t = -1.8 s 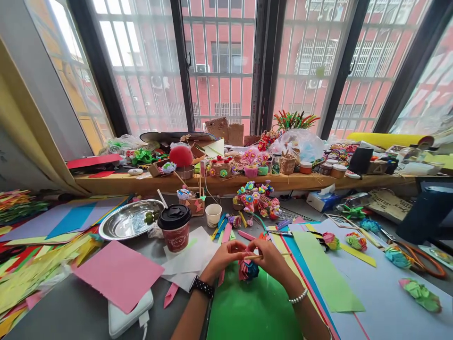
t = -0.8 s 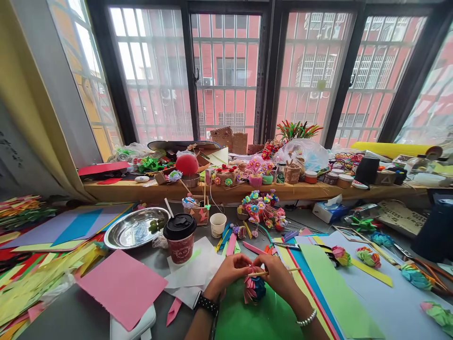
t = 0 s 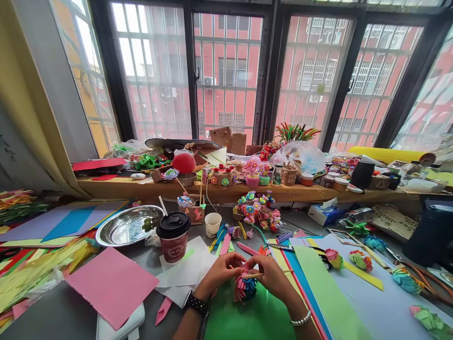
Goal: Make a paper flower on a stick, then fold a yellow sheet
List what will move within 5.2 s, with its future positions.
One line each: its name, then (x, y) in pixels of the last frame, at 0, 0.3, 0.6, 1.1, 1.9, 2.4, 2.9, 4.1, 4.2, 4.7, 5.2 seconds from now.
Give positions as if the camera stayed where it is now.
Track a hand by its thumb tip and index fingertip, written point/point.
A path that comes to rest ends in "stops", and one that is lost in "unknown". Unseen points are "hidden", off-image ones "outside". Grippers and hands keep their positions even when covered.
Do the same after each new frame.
pink and blue paper flower: (245, 286) (245, 286) (244, 287) (247, 287) (247, 288) (248, 289) (248, 291) (247, 291) (247, 291) (246, 268) (245, 268)
left hand: (246, 271)/(246, 264) (245, 269)/(246, 265) (245, 270)/(244, 265) (247, 273)/(248, 266) (245, 272)/(243, 270) (248, 274)/(246, 271) (249, 275)/(246, 272) (249, 275)/(246, 274) (250, 275)/(246, 274) (250, 269)/(251, 257) (252, 275)/(252, 260)
right hand: (247, 270)/(246, 271) (248, 269)/(245, 269) (246, 271)/(244, 271) (246, 268)/(244, 270) (248, 268)/(245, 269) (249, 270)/(247, 271) (250, 273)/(249, 274) (250, 274)/(251, 277) (250, 274)/(251, 277) (251, 259)/(253, 258) (251, 259)/(252, 260)

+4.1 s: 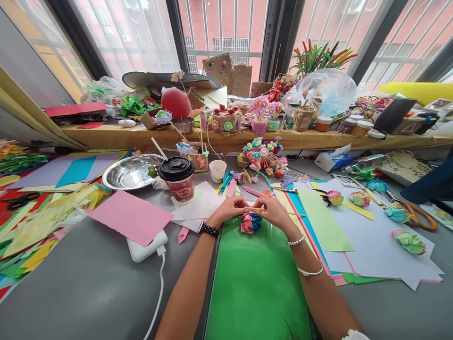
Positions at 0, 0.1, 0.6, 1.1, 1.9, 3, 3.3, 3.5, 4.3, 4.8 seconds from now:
pink and blue paper flower: (251, 222) (250, 222) (250, 206) (248, 206) (249, 205) (247, 208) (246, 208) (249, 206) (248, 212) (248, 217)
thin wooden stick: (274, 212) (274, 211) (275, 206) (276, 206) (275, 207) (271, 206) (268, 206) (269, 205) (267, 206) (267, 208)
left hand: (253, 211)/(249, 210) (253, 211)/(249, 211) (254, 206)/(254, 198) (256, 211)/(255, 200) (253, 212)/(256, 199) (245, 204)/(249, 204) (245, 203)/(249, 203) (248, 202)/(250, 203) (246, 205)/(248, 206) (244, 205)/(249, 207)
right hand: (253, 210)/(254, 212) (253, 211)/(254, 213) (255, 199)/(256, 199) (255, 199)/(255, 200) (256, 200)/(256, 201) (252, 203)/(249, 202) (254, 203)/(248, 201) (258, 202)/(250, 198) (254, 204)/(250, 206) (253, 204)/(250, 207)

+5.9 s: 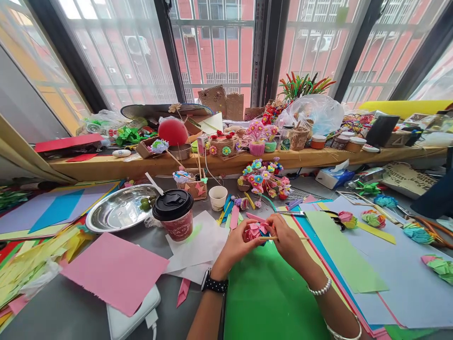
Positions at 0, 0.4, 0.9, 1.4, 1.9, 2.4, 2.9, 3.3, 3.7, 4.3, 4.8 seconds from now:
pink and blue paper flower: (256, 232) (256, 234) (254, 229) (257, 231) (257, 230) (252, 230) (247, 231) (243, 235) (245, 237) (245, 232) (247, 229)
thin wooden stick: (283, 238) (285, 238) (286, 238) (289, 237) (289, 237) (284, 239) (278, 242) (274, 246) (273, 248) (275, 242) (275, 242)
left hand: (264, 239)/(259, 224) (266, 241)/(260, 230) (263, 229)/(258, 223) (265, 233)/(260, 222) (262, 227)/(257, 215) (251, 220)/(255, 216) (242, 217)/(247, 219) (241, 219)/(244, 220) (244, 221)/(247, 224) (233, 212)/(245, 214) (238, 214)/(246, 213)
right hand: (268, 226)/(266, 228) (267, 229)/(262, 229) (268, 226)/(262, 223) (269, 226)/(265, 226) (268, 229)/(262, 224) (264, 233)/(256, 217) (252, 244)/(248, 222) (247, 251)/(246, 227) (248, 251)/(247, 229) (251, 244)/(250, 225) (252, 242)/(252, 219)

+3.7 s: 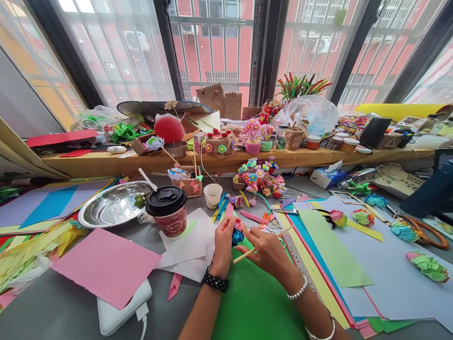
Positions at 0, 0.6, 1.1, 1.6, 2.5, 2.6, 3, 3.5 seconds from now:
pink and blue paper flower: (236, 233) (237, 228) (238, 225) (241, 224) (238, 224) (237, 224) (228, 226) (225, 228)
thin wooden stick: (263, 244) (265, 238) (265, 237) (268, 235) stops
left hand: (237, 217)/(239, 221) (225, 209)/(237, 210) (230, 211)/(238, 210) (233, 212)/(244, 209) (234, 215)/(243, 210) (233, 216)/(242, 210) (228, 214)/(230, 212) (223, 215)/(223, 216)
right hand: (239, 246)/(239, 226) (243, 240)/(242, 222) (243, 237)/(244, 216) (248, 235)/(245, 213) (250, 230)/(244, 216) (250, 230)/(244, 216) (243, 239)/(242, 217) (248, 234)/(251, 244)

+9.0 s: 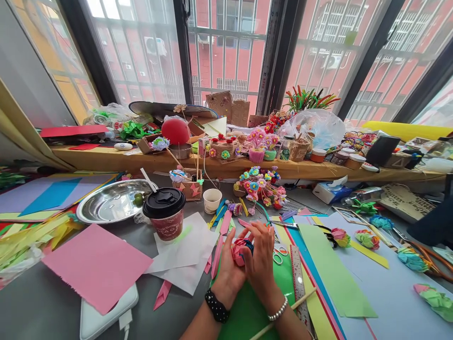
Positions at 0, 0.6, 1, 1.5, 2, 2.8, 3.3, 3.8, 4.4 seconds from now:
pink and blue paper flower: (242, 251) (237, 254) (240, 251) (248, 253) (253, 247) (240, 245) (236, 249) (245, 258) (251, 251)
left hand: (237, 231)/(244, 232) (238, 229)/(236, 242) (233, 226)/(241, 231) (244, 229)/(257, 225) (244, 230)/(255, 229) (234, 227)/(239, 228) (236, 231)/(233, 238) unknown
right hand: (245, 245)/(246, 228) (263, 240)/(253, 230) (268, 244)/(255, 232) (240, 251)/(237, 242) (257, 244)/(254, 223) (239, 254)/(239, 228) (253, 243)/(242, 235) (236, 256)/(232, 247) (240, 247)/(239, 248)

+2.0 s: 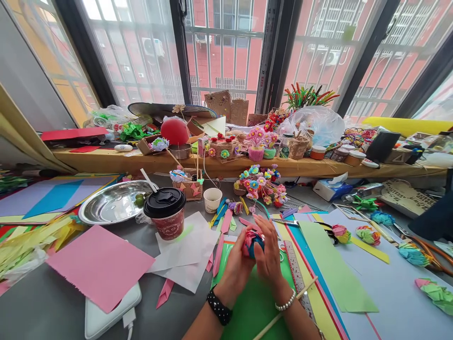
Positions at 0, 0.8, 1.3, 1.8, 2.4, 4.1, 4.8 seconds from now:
pink and blue paper flower: (253, 244) (240, 242) (236, 246) (245, 255) (251, 248) (250, 250) (240, 247)
left hand: (244, 228)/(255, 226) (234, 225)/(239, 226) (236, 229)/(233, 235) unknown
right hand: (256, 241)/(253, 220) (239, 251)/(239, 226) (253, 240)/(242, 233) (236, 253)/(232, 245) (240, 244)/(239, 246) (246, 256)/(247, 234) (259, 242)/(255, 229)

